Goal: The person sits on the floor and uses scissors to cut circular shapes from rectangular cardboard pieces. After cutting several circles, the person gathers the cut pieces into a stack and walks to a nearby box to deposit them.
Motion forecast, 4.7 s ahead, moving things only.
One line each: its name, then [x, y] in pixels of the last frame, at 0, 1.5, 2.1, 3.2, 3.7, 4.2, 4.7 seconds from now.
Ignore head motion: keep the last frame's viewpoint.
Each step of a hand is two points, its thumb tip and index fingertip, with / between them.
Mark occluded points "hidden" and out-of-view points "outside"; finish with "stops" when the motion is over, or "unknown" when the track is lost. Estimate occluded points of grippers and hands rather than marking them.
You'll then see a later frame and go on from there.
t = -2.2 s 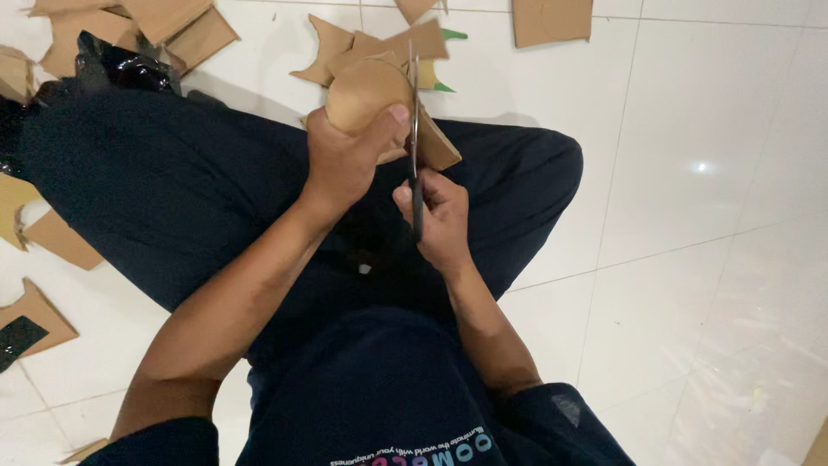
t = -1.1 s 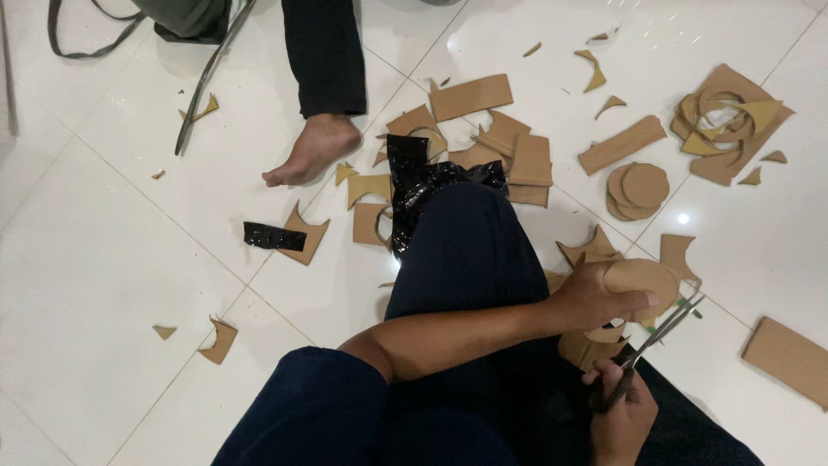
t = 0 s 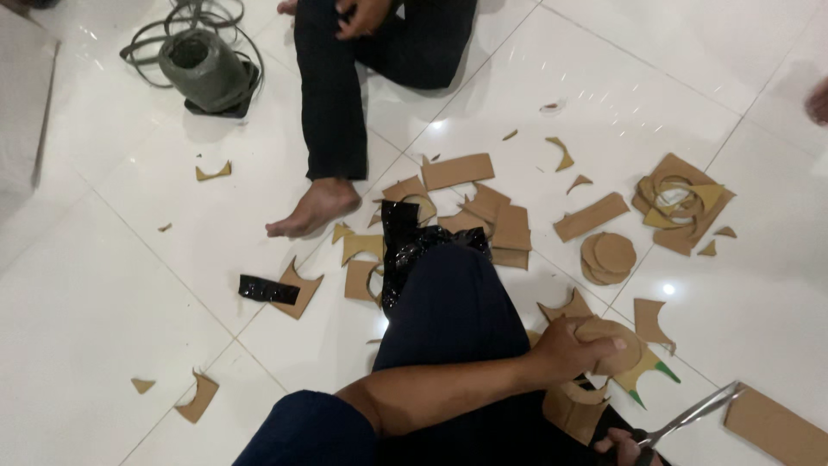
black-handled scissors: [657, 435] [623, 428] [627, 418] [626, 419] [618, 428] [623, 429] [626, 440]
round cardboard disc: [605, 346] [588, 363] [591, 360] [586, 363] [589, 369] [589, 377] [593, 395]
cardboard scrap with round cutout: [574, 410] [567, 407] [571, 406] [568, 413] [570, 415] [568, 418] [561, 424]
left hand: [620, 348]/[614, 341] [625, 373]/[620, 364] [629, 370]/[627, 361] [627, 368]/[624, 357] [632, 379]/[627, 370] [635, 387]/[630, 379] [635, 410]/[627, 393]
right hand: [622, 413]/[610, 415] [608, 444]/[589, 438] [605, 442]/[595, 442] [607, 439]/[593, 439] [601, 443]/[588, 460] [604, 451]/[591, 451] [600, 464]/outside

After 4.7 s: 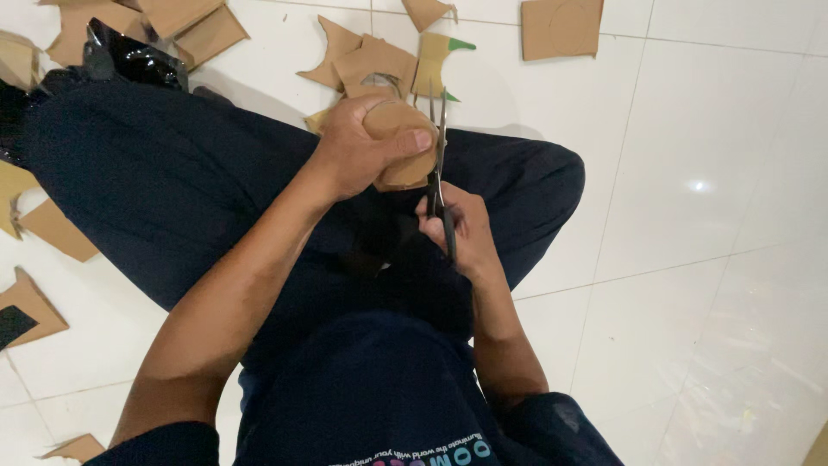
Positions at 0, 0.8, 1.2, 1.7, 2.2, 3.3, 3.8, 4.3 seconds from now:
black-handled scissors: [437, 171] [490, 89] [565, 93] [649, 112] [637, 96] [534, 154] [581, 146] [560, 169]
round cardboard disc: [399, 137] [312, 43] outside stops
cardboard scrap with round cutout: [395, 184] [400, 160] stops
cardboard rectangle with drawn circle: [560, 27] [560, 27] [560, 27] [537, 21] [509, 14] [453, 167] [466, 132] [454, 117]
left hand: [426, 138]/[415, 119] [329, 36]/outside [441, 16]/outside unknown
right hand: [424, 221]/[426, 221] [486, 113]/[466, 133] [548, 94]/[531, 113] [638, 102]/[613, 101] [628, 90]/[602, 96] [494, 159]/[490, 153] [538, 140]/[532, 149] [526, 158]/[522, 160]

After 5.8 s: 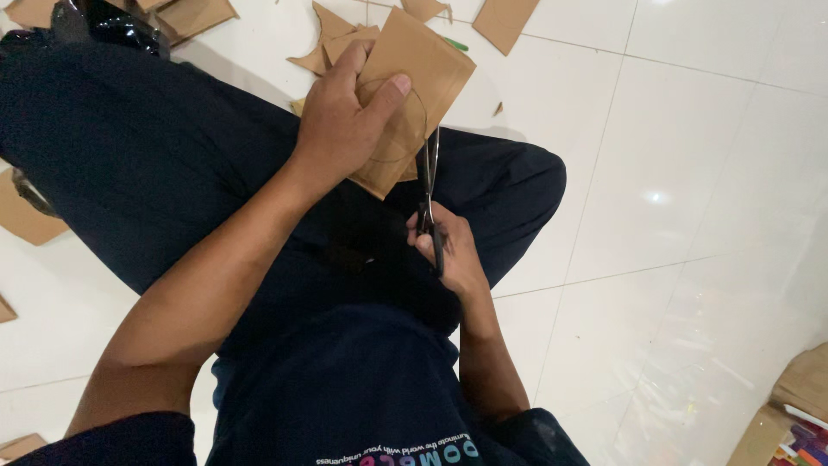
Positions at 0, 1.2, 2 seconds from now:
black-handled scissors: [428, 197] [427, 175] [442, 159]
cardboard rectangle with drawn circle: [406, 106] [409, 117] [430, 103]
left hand: [406, 82]/[388, 52] [414, 97]/[388, 57] [422, 96]/[395, 89]
right hand: [413, 237]/[411, 229] [413, 209]/[419, 219] [439, 198]/[411, 188]

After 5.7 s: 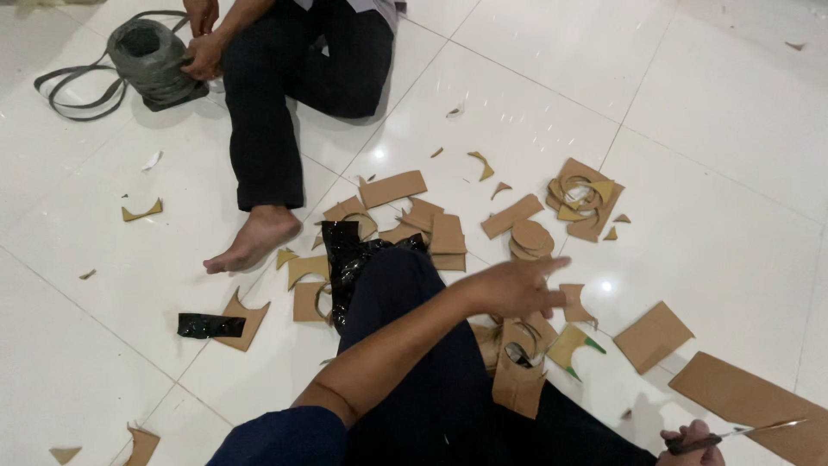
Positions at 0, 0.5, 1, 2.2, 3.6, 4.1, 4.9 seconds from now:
black-handled scissors: [722, 438] hidden hidden [566, 367] [574, 370] [574, 372] [585, 374]
cardboard rectangle with drawn circle: [753, 404] [728, 388] [703, 372] [569, 321] [560, 315] [554, 315] [561, 318]
left hand: [567, 302]/[565, 263] [544, 320]/[543, 311] [532, 364]/[533, 347] [567, 349]/[565, 339] [570, 334]/[568, 316] [566, 345]/[566, 325] [573, 340]/[573, 341]

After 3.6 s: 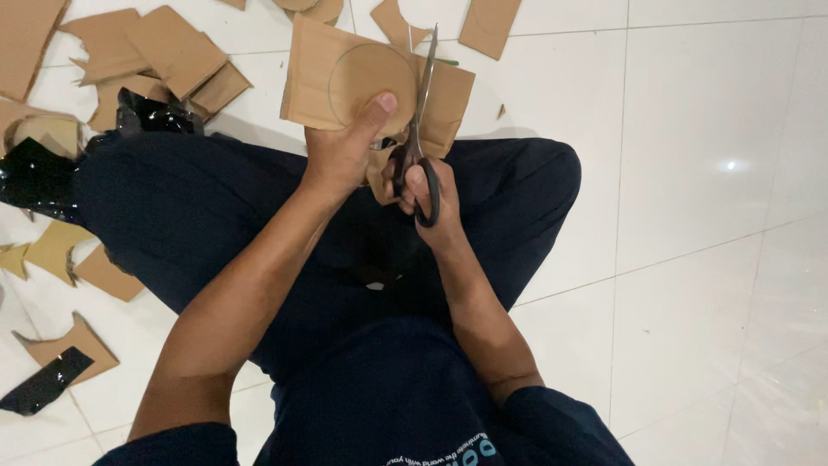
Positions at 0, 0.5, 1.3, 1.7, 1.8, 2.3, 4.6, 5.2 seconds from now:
black-handled scissors: [414, 140] [417, 140] [437, 110] [425, 123] [425, 121] [421, 120] hidden [423, 124]
cardboard rectangle with drawn circle: [360, 83] [356, 84] [363, 86] [344, 90] [348, 90] [350, 74] [370, 79] [376, 89]
left hand: [384, 101]/[371, 75] [391, 113]/[378, 86] [391, 107]/[395, 104] [357, 85]/[336, 55] [374, 102]/[357, 73] [372, 85]/[374, 86] [386, 102]/[377, 69] [391, 105]/[381, 79]
right hand: [412, 171]/[390, 179] [447, 167]/[397, 198] [421, 124]/[408, 123] [411, 134]/[400, 150] [413, 132]/[405, 149] [409, 138]/[407, 149] unknown

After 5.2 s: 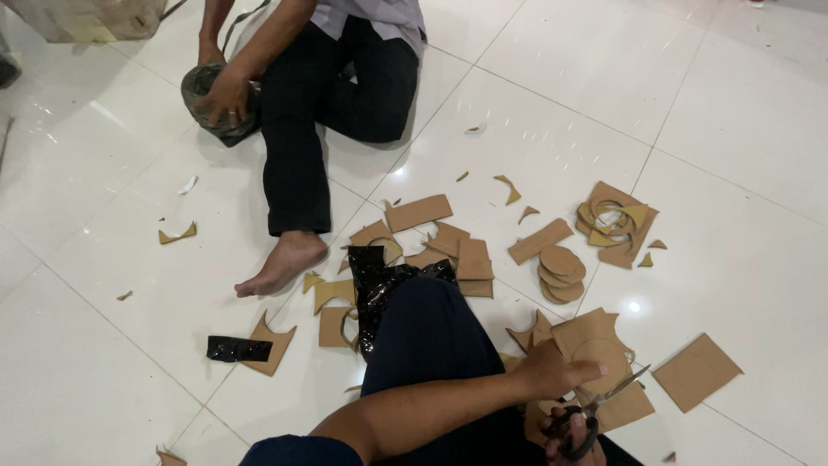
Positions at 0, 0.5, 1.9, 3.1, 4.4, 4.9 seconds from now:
cardboard rectangle with drawn circle: [595, 356] [598, 351] [589, 347] [589, 359] [590, 341] [584, 332]
right hand: [580, 415]/[567, 408] [574, 413]/[567, 405] [577, 411]/[566, 396] [602, 418]/[572, 419] [609, 420]/[583, 409] [603, 427]/[576, 415]

